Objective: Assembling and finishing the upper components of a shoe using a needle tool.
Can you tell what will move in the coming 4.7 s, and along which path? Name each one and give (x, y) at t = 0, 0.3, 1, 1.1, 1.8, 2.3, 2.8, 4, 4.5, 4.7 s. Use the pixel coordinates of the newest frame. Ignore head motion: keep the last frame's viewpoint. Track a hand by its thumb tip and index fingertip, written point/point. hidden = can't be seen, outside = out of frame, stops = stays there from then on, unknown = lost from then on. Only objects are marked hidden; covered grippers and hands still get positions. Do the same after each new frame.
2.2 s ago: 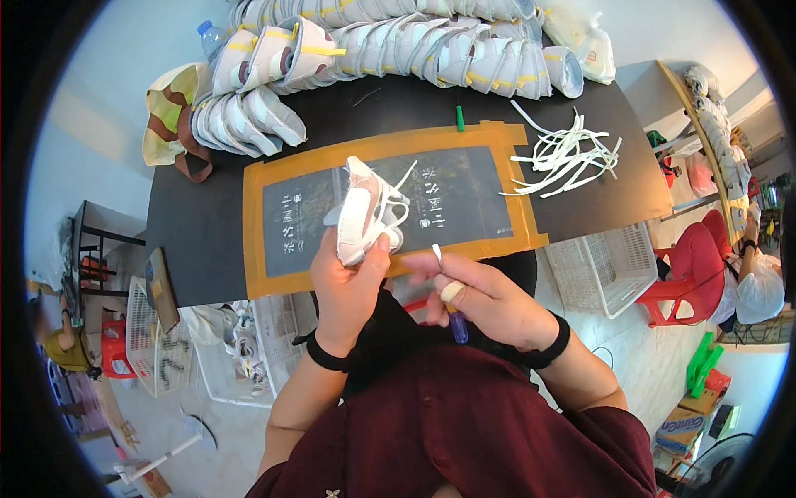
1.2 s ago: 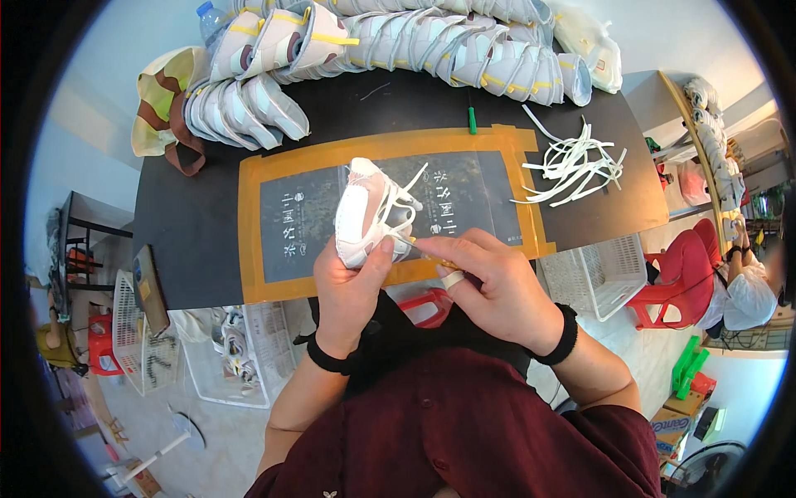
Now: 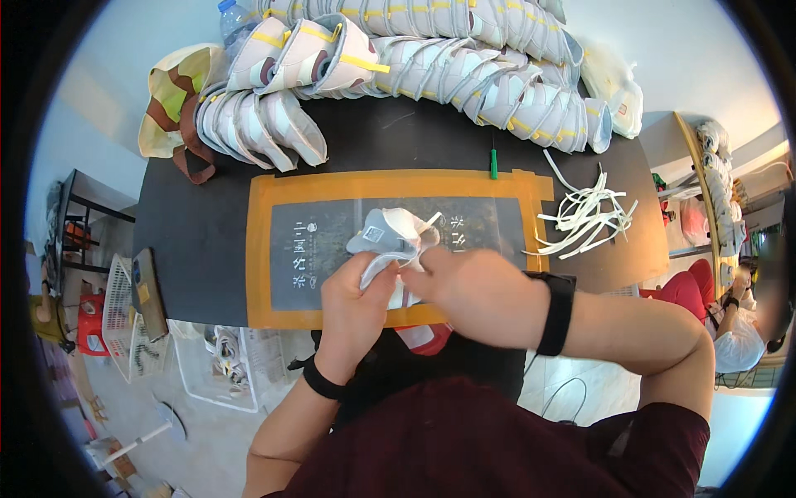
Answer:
white and pink laced shoe upper: (394, 247) (391, 249) (388, 246) (386, 245) (387, 248) (382, 248) (391, 247) (378, 246) (393, 287) (389, 287)
wooden-handled needle tool: hidden hidden hidden hidden hidden hidden hidden (451, 330) (439, 309) (433, 309)
left hand: (391, 267)/(390, 260) (388, 269)/(388, 265) (386, 265)/(386, 261) (386, 264)/(387, 260) (379, 263)/(377, 253) (375, 264)/(376, 253) (383, 264)/(383, 252) (366, 262)/(370, 248) (390, 306)/(388, 285) (392, 307)/(389, 286)
right hand: (438, 296)/(411, 276) (429, 289)/(409, 275) (419, 285)/(407, 267) (416, 284)/(404, 263) (438, 285)/(410, 269) (431, 280)/(410, 266) (423, 274)/(408, 266) (474, 340)/(465, 323) (429, 317)/(422, 293) (424, 320)/(411, 296)

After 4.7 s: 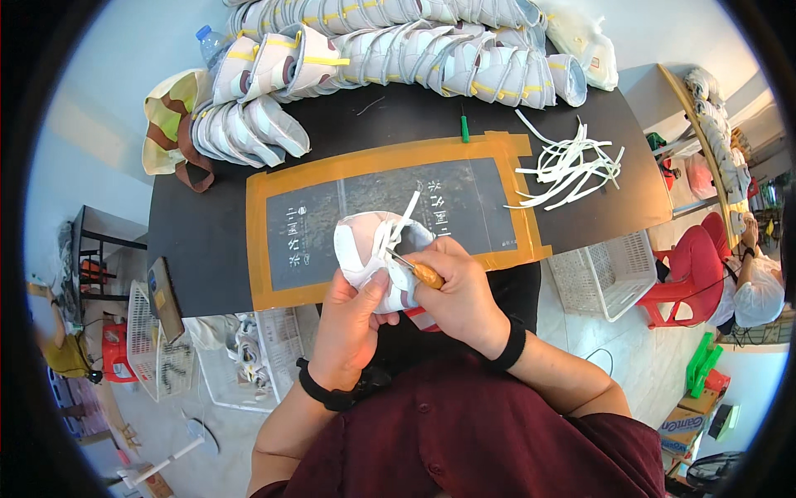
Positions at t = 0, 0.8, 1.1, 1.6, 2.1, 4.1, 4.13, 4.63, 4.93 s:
white and pink laced shoe upper: (377, 254) (368, 254) (357, 255) (360, 257) (353, 240) (354, 230) (354, 230) (362, 232) (367, 234)
wooden-handled needle tool: (423, 273) (415, 263) (418, 265) (426, 273) (425, 270) (393, 258) (394, 258) (399, 263) (389, 256)
left hand: (379, 272)/(378, 254) (370, 270)/(373, 252) (346, 271)/(359, 258) (335, 274)/(365, 261) (365, 270)/(363, 248) (351, 248)/(350, 239) (351, 249)/(350, 239) (356, 253)/(352, 238) (357, 254)/(355, 243)
right hand: (415, 285)/(399, 261) (407, 275)/(399, 257) (397, 278)/(391, 254) (398, 289)/(394, 256) (430, 283)/(430, 265) (399, 263)/(394, 259) stops

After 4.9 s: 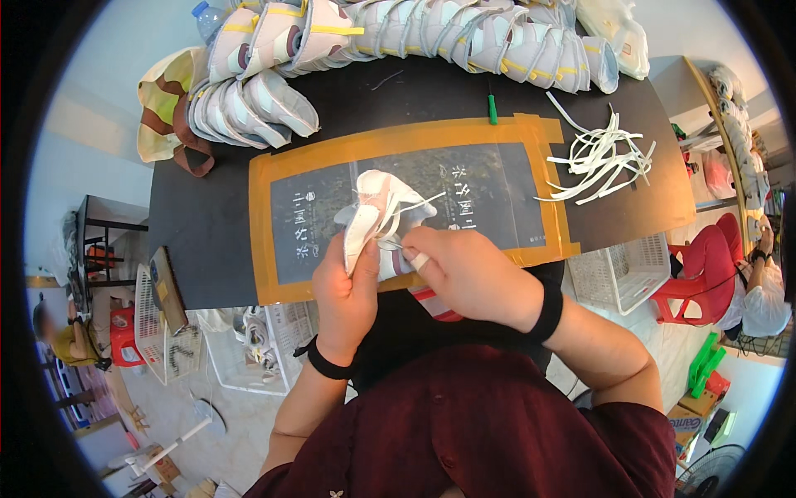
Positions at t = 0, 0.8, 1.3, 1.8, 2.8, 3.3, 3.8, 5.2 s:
white and pink laced shoe upper: (381, 224) (389, 222) (442, 283) (441, 298) (431, 273) (400, 252) (398, 244) (392, 268)
wooden-handled needle tool: (405, 249) (494, 258) (445, 269) (443, 275) (529, 205) (476, 278) (441, 262) (549, 258)
left hand: (369, 247)/(368, 234) (376, 244)/(378, 229) (413, 302)/(428, 290) (410, 305)/(426, 305) (397, 300)/(411, 291) (372, 267)/(379, 241) (398, 262)/(399, 241) (357, 261)/(374, 250)
right hand: (419, 260)/(415, 251) (494, 266)/(495, 259) (454, 278)/(442, 266) (454, 288)/(440, 277) (502, 214)/(494, 207) (451, 288)/(448, 268) (431, 276)/(420, 250) (499, 271)/(491, 244)

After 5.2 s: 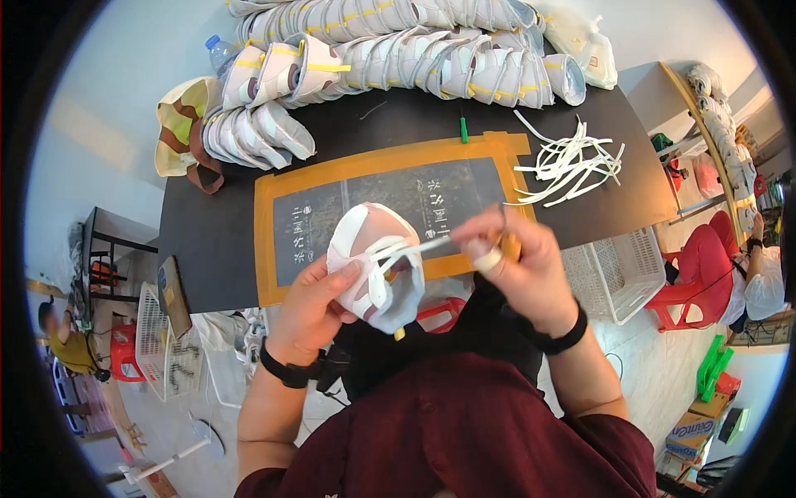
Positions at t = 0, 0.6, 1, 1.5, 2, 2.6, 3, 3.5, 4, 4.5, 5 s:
white and pink laced shoe upper: (376, 265) (362, 243) (351, 232) (370, 255) (376, 266) (373, 263) (373, 259) (367, 259) (331, 228) (349, 215) (352, 215)
wooden-handled needle tool: (509, 243) (441, 214) (453, 236) (415, 258) (437, 235) (420, 238) (423, 247) (421, 251) (422, 231) (401, 246) (402, 247)
left hand: (344, 257)/(360, 251) (337, 319)/(357, 237) (331, 248)/(333, 212) (369, 269)/(364, 222) (367, 267)/(370, 221) (367, 269)/(366, 228) (371, 272)/(368, 238) (379, 275)/(370, 239) (356, 247)/(351, 225) (365, 232)/(364, 218) (368, 230)/(367, 217)
right hand: (464, 256)/(456, 235) (424, 219)/(404, 215) (430, 237)/(430, 237) (398, 273)/(386, 251) (404, 261)/(407, 254) (396, 262)/(401, 260) (401, 264)/(405, 255) (396, 266)/(404, 261) (410, 247)/(413, 231) (405, 252)/(399, 252) (407, 252)/(403, 250)

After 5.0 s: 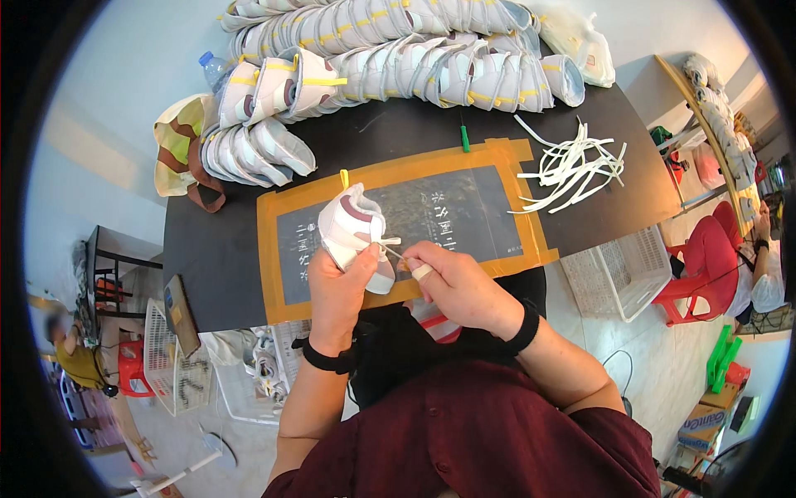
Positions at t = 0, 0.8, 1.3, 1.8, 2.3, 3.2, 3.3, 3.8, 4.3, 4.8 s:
white and pink laced shoe upper: (356, 232) (362, 226) (364, 224) (362, 228) (371, 277) (380, 292) (380, 292) (365, 286) (391, 220) (399, 217)
wooden-handled needle tool: (408, 261) (385, 240) (395, 239) (407, 239) (423, 238) (385, 249) (386, 249) (466, 248) (435, 257) (441, 249)
left hand: (372, 247)/(370, 233) (361, 237)/(364, 225) (358, 241)/(360, 227) (359, 243)/(359, 236) (357, 277)/(365, 236) (367, 278)/(367, 245) (367, 279)/(368, 245) (322, 301)/(343, 255) (398, 267)/(388, 218) (402, 292)/(417, 263)
right hand: (413, 267)/(408, 265) (394, 246)/(398, 247) (383, 236)/(389, 242) (380, 240)/(386, 256) (398, 260)/(395, 243) (393, 269)/(386, 263) (393, 270)/(385, 262) (442, 253)/(432, 252) (437, 266)/(425, 241) (441, 257)/(429, 241)

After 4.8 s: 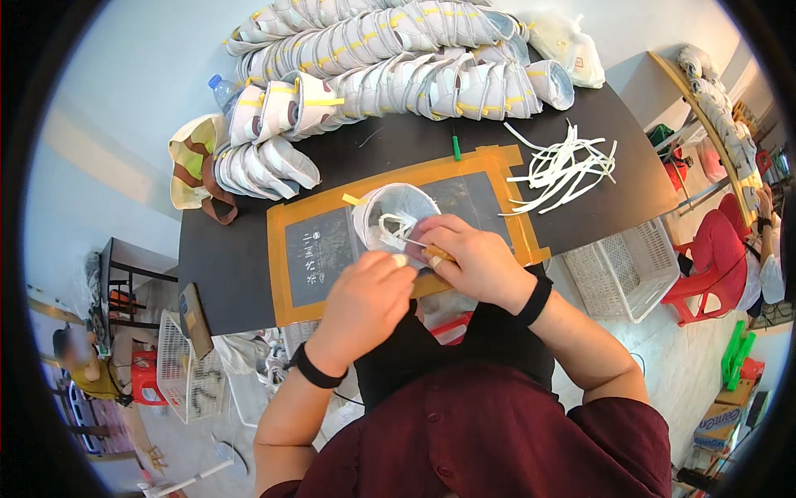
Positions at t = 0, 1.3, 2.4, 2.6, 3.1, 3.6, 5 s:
white and pink laced shoe upper: (396, 224) (407, 311) (426, 358) (438, 377) (438, 397) (419, 382) (409, 244)
wooden-handled needle tool: (435, 253) (489, 269) (433, 321) (446, 339) (446, 358) (459, 296) (443, 284)
left hand: (400, 293)/(412, 265) (367, 314)/(370, 322) (395, 350)/(399, 357) (406, 366)/(420, 366) (410, 400)/(424, 404) (394, 390)/(402, 396) (402, 270)/(400, 261)
right hand: (436, 260)/(424, 246) (452, 285)/(447, 271) (417, 344)/(428, 330) (437, 355)/(441, 341) (440, 388)/(440, 382) (456, 299)/(435, 314) (423, 285)/(428, 258)

